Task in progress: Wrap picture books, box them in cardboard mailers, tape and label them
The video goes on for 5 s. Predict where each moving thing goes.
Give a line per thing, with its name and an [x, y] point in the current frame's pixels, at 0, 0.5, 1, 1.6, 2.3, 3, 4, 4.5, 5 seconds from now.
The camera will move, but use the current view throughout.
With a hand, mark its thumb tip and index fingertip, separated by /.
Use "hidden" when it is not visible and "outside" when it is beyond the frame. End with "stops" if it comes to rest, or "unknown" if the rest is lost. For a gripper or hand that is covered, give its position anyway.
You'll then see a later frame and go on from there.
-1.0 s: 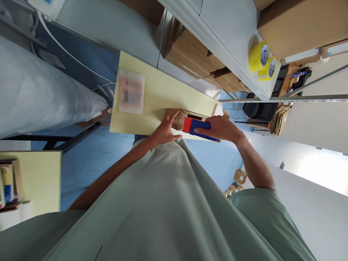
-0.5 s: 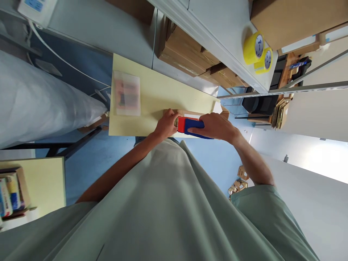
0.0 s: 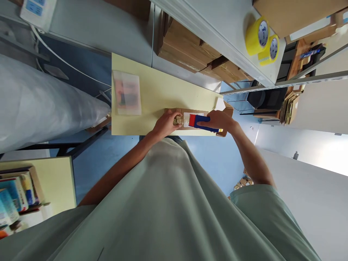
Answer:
small cardboard mailer box: [186, 120] [184, 118] [181, 116] [180, 114] [187, 118] [189, 119] stops
orange and blue tape dispenser: [203, 123] [200, 120] [197, 120] [198, 119] [223, 122] [220, 124] [218, 125] [213, 125] [212, 126]
left hand: [179, 125]/[180, 117] [179, 119]/[174, 112] [176, 117]/[173, 120] [178, 116]/[176, 121] [179, 115]/[176, 118] [182, 115]/[179, 120] [186, 116]/[180, 119] stops
right hand: [196, 124]/[208, 126] [196, 123]/[204, 123] [195, 121]/[198, 119] [195, 120]/[197, 119] [218, 123]/[228, 128] [217, 126]/[223, 128] [217, 127]/[219, 127] [213, 127]/[215, 126] [211, 127]/[213, 129]

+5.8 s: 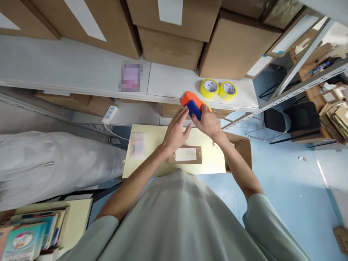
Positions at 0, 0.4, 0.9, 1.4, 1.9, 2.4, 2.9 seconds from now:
small cardboard mailer box: [185, 154] [185, 154] [185, 154] [186, 153] [186, 151] [183, 145] [181, 149]
orange and blue tape dispenser: [193, 106] [175, 88] stops
left hand: [191, 123]/[191, 108] [181, 115]/[178, 97] [167, 150]/[163, 143] [174, 157]/[172, 156] [171, 156]/[173, 151] [168, 160]/[169, 157] [166, 152]/[166, 147]
right hand: [193, 115]/[198, 109] [177, 94]/[179, 86] [194, 129]/[196, 122] [195, 154]/[199, 153] [202, 153]/[199, 147] [198, 157]/[195, 151] [197, 148]/[194, 148]

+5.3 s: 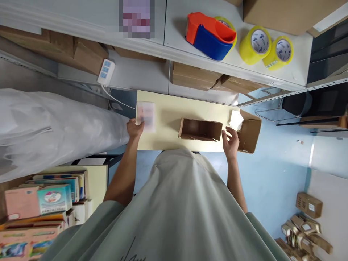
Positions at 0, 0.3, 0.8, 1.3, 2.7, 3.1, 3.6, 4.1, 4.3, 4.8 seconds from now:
small cardboard mailer box: [201, 130] [201, 130] [201, 130] [201, 130] [201, 130] [201, 122] [201, 126] stops
wrapped pink picture book: [146, 116] [146, 116] [151, 114] [195, 115] [203, 132] [204, 126] [204, 126] [204, 126] [204, 126] hidden
left hand: [145, 122]/[139, 119] [150, 118]/[141, 120] [148, 120]/[147, 121] [180, 122]/[178, 121] [195, 129]/[198, 130] [191, 128]/[193, 123] [185, 129]/[185, 122] [194, 138]/[190, 120] [192, 129]/[186, 112] [186, 127]/[186, 122]
right hand: [223, 130]/[225, 128] [223, 136]/[225, 134] [223, 133]/[222, 131] [220, 126]/[223, 113] [211, 131]/[205, 132] [216, 129]/[211, 129] [218, 129]/[215, 127] [206, 138]/[205, 131] [211, 132]/[208, 129] [213, 131]/[214, 121]

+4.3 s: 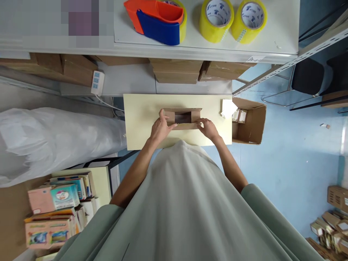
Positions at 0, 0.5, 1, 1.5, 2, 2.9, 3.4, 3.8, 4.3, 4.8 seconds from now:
orange and blue tape dispenser: [156, 20] [156, 20] [156, 20] [156, 20] [156, 20] [156, 20] [156, 20] [152, 18] [159, 33] [166, 109]
left hand: [175, 125]/[166, 108] [170, 123]/[168, 118] [167, 123]/[167, 119] [166, 123]/[166, 116] [167, 122]/[168, 118] [166, 119]/[167, 118] [157, 94]/[160, 90] [131, 59]/[136, 55] [119, 84]/[127, 82] [124, 112]/[125, 102]
right hand: [197, 125]/[194, 123] [199, 124]/[199, 113] [199, 121]/[197, 119] [201, 123]/[198, 118] [200, 122]/[198, 119] [198, 119]/[198, 119] [191, 89]/[192, 88] [153, 27]/[159, 11] [155, 47]/[169, 33] [161, 119]/[173, 110]

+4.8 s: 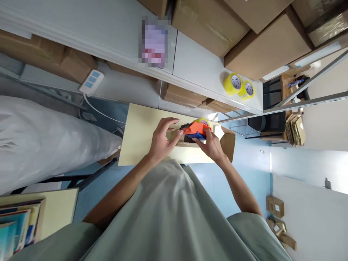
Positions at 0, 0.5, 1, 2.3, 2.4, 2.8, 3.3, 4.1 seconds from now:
orange and blue tape dispenser: [196, 130] [194, 140] [190, 142] [202, 147] [201, 145] [199, 137] [195, 138] [190, 139]
left hand: [182, 130]/[180, 122] [181, 142]/[182, 139] [178, 145]/[179, 141] [173, 138]/[171, 141] [170, 138]/[168, 141] [174, 135]/[171, 139] [177, 136]/[174, 139] [184, 145]/[186, 130]
right hand: [192, 138]/[200, 131] [189, 150]/[197, 142] [187, 153]/[194, 145] [194, 149]/[210, 150] unknown

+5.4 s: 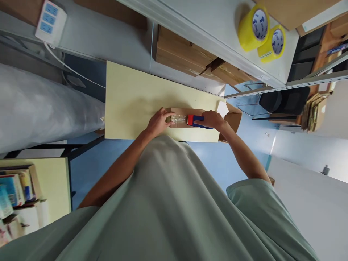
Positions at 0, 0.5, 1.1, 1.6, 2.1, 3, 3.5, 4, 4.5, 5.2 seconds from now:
small cardboard mailer box: [184, 118] [187, 116] [187, 117] [185, 117] [184, 117] [178, 114] [162, 113] [164, 109] stops
orange and blue tape dispenser: [198, 121] [194, 120] [222, 119] [205, 118] [206, 118] [206, 118] [196, 126] [186, 135] [193, 142] [198, 144]
left hand: [172, 123]/[175, 114] [191, 129]/[183, 113] [188, 132]/[178, 112] [185, 135]/[179, 113] [182, 135]/[180, 114] [163, 120]/[162, 117] [152, 124]/[143, 120] [169, 134]/[168, 124] [190, 148]/[190, 142] [196, 147]/[193, 145]
right hand: [195, 122]/[203, 120] [193, 120]/[197, 118] [219, 121]/[224, 120] [203, 119]/[206, 119] unknown

